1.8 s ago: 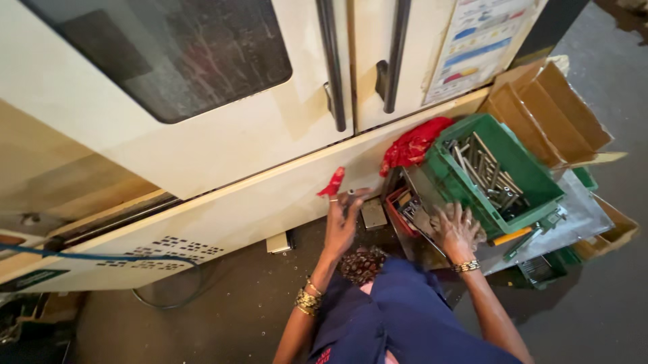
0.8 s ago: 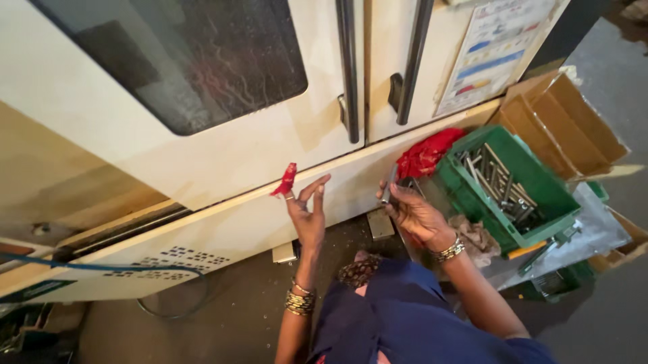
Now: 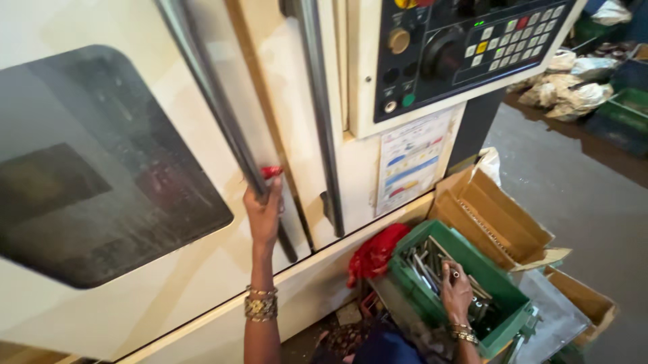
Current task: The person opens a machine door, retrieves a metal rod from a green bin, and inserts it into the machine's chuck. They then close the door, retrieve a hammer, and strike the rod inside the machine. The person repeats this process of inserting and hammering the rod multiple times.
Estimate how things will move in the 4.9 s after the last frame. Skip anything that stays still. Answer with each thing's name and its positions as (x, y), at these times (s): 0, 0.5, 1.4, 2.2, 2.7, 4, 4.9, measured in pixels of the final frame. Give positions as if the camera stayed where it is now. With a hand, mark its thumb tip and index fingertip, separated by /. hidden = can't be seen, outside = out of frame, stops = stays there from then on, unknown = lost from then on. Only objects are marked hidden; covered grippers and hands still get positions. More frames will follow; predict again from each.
sliding machine door with window: (132, 192) (146, 189) (161, 198) (157, 198) (156, 202) (54, 246) outside
short metal rod: (453, 273) (429, 276) (447, 271) (444, 274) (449, 272) (439, 284) (189, 215)
left hand: (277, 179)/(276, 172) (269, 177)/(271, 176) (271, 177)/(269, 176) (272, 181)/(271, 179) (273, 185)/(271, 183) (168, 228)/(142, 236) (26, 308)/(13, 306)
right hand: (444, 264)/(445, 263) (424, 273)/(424, 267) (440, 264)/(434, 269) (438, 266)/(431, 269) (444, 266)/(432, 270) (432, 278)/(434, 272) (191, 210)/(186, 209)

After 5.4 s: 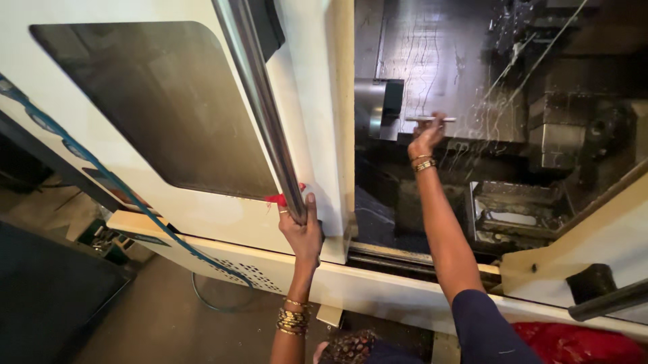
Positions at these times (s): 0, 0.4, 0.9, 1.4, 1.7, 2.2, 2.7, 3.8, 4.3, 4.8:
sliding machine door with window: (197, 131) (184, 121) (197, 118) (195, 122) (194, 126) (202, 134) (200, 134) (253, 177) (301, 189) (357, 180)
short metal rod: (415, 144) (409, 119) (407, 115) (410, 111) (403, 111) (399, 110) (398, 111) (422, 139) (422, 139) hidden
short metal rod: (430, 119) (431, 119) (429, 115) (446, 121) (440, 114) (421, 115) (418, 120) (514, 278) outside outside
left hand: (310, 195)/(300, 187) (294, 191)/(284, 186) (292, 188)/(281, 184) (293, 186)/(283, 183) (292, 186)/(282, 183) (292, 184)/(280, 182) (290, 188)/(275, 184) (302, 209)/(304, 208) (339, 191)/(340, 197) (407, 203)/(406, 207)
right hand: (442, 108)/(433, 112) (445, 115)/(423, 120) (443, 109)/(424, 115) (429, 110)/(433, 110) (423, 112)/(428, 109) (406, 119)/(413, 107) (403, 127)/(409, 112) (505, 279)/(509, 267) outside outside

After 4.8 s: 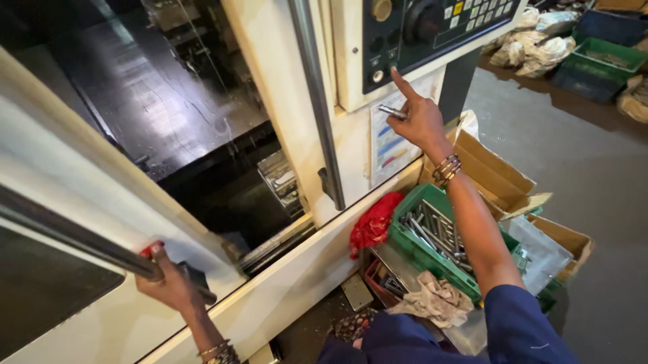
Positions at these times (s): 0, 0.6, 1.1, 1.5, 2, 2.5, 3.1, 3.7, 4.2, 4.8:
sliding machine door with window: (76, 268) (138, 180) (163, 167) (153, 191) (132, 264) stops
short metal rod: (394, 112) (371, 221) (368, 246) (366, 235) (347, 288) (340, 317) (343, 308) (349, 306) (354, 315) (354, 319)
left hand: (155, 244)/(163, 246) (249, 190)/(241, 188) (272, 181)/(262, 178) (288, 197)/(260, 196) (351, 288)/(333, 274) (335, 317)/(311, 301) (348, 329)/(320, 301) (349, 322)/(320, 294) (352, 324)/(334, 297) (356, 322)/(347, 317)
right hand: (390, 119)/(395, 67) (371, 227)/(371, 220) (372, 251)/(370, 246) (370, 242)/(368, 238) (356, 295)/(353, 283) (347, 325)/(348, 311) (341, 324)/(336, 304) (342, 319)/(341, 293) (351, 299)/(346, 286) (356, 296)/(362, 274)

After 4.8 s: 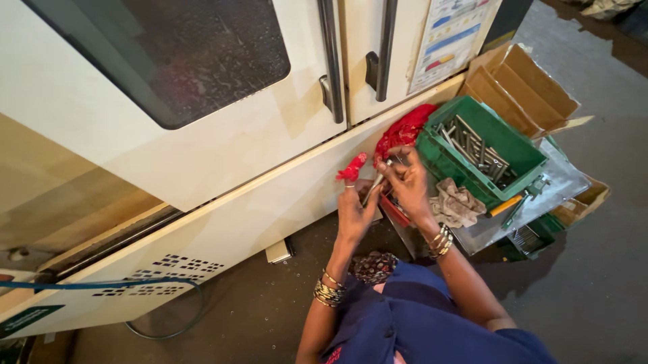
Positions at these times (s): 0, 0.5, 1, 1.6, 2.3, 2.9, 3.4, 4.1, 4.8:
short metal rod: (376, 184) (381, 176) (383, 178) (375, 185) (380, 190) (364, 187) (385, 211) (399, 230) (320, 191)
left hand: (378, 185)/(370, 181) (378, 189)/(364, 169) (382, 188)/(367, 169) (381, 187)/(371, 184) (383, 190)/(381, 177) (369, 191)/(353, 175) (379, 208)/(370, 194) (390, 222)/(387, 208) (313, 190)/(314, 190)
right hand: (381, 164)/(389, 149) (377, 179)/(386, 149) (387, 165)/(405, 146) (386, 169)/(395, 142) (386, 164)/(396, 145) (403, 156)/(405, 136) (371, 209)/(365, 184) (389, 209)/(374, 188) (439, 208)/(442, 187)

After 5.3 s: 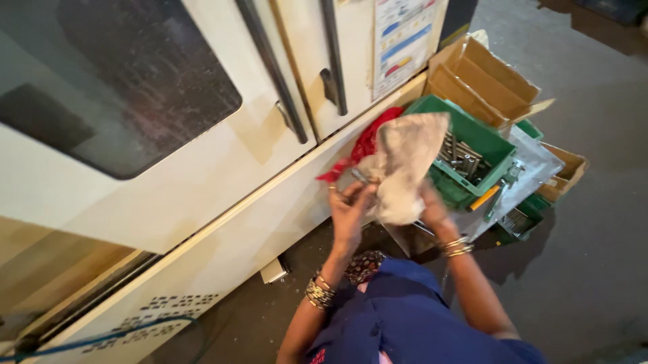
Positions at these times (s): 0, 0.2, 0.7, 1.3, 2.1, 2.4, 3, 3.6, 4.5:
short metal rod: (361, 178) (354, 178) (336, 177) (317, 176) (419, 123) (424, 106) (420, 101) (419, 99) (414, 104)
beige wiping rag: (403, 167) (386, 198) (387, 196) (421, 192) (489, 146) stops
yellow pen-shaped tool: (484, 197) (484, 197) (484, 197) (484, 197) (491, 190) (488, 193) (582, 119) (542, 93) (563, 88)
left hand: (373, 189)/(348, 166) (381, 193)/(366, 167) (369, 189)/(357, 171) (305, 154)/(315, 152) (404, 100)/(420, 99) (408, 82)/(426, 76) (406, 80)/(416, 72) (407, 79)/(414, 71) (404, 78)/(409, 77)
right hand: (425, 176)/(407, 173) (379, 205)/(373, 186) (377, 210)/(379, 207) (401, 222)/(411, 211) (484, 194)/(500, 186) (475, 190)/(488, 183) (592, 137)/(617, 130) (554, 112)/(581, 99) (563, 104)/(576, 74)

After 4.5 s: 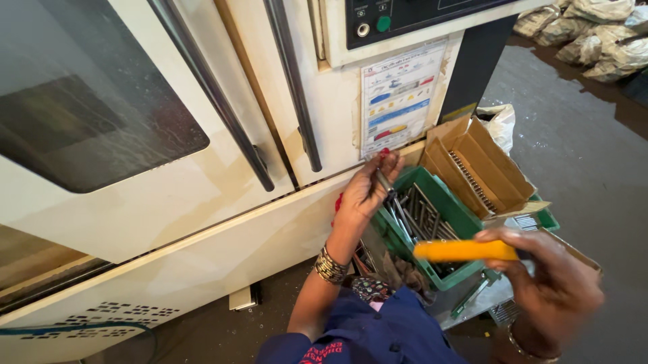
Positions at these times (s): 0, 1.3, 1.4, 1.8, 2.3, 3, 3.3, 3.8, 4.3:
short metal rod: (384, 182) (361, 164) (361, 162) (360, 165) (359, 163) (362, 165) (362, 167) (349, 167) (355, 169)
yellow pen-shaped tool: (466, 251) (414, 213) (408, 211) (397, 210) (399, 208) (393, 202) (390, 200) (418, 197) (453, 223)
left hand: (377, 155)/(384, 154) (356, 148)/(367, 144) (353, 147)/(363, 143) (348, 147)/(364, 142) (347, 147)/(363, 142) (351, 145)/(361, 143) (353, 147)/(365, 144) (346, 153)/(359, 145) (349, 154)/(361, 147)
right hand: (491, 252)/(505, 226) (441, 229)/(447, 230) (439, 227)/(441, 227) (430, 226)/(428, 225) (430, 223)/(429, 221) (420, 216)/(421, 211) (421, 212)/(419, 206) (450, 204)/(463, 190) (449, 190)/(449, 178)

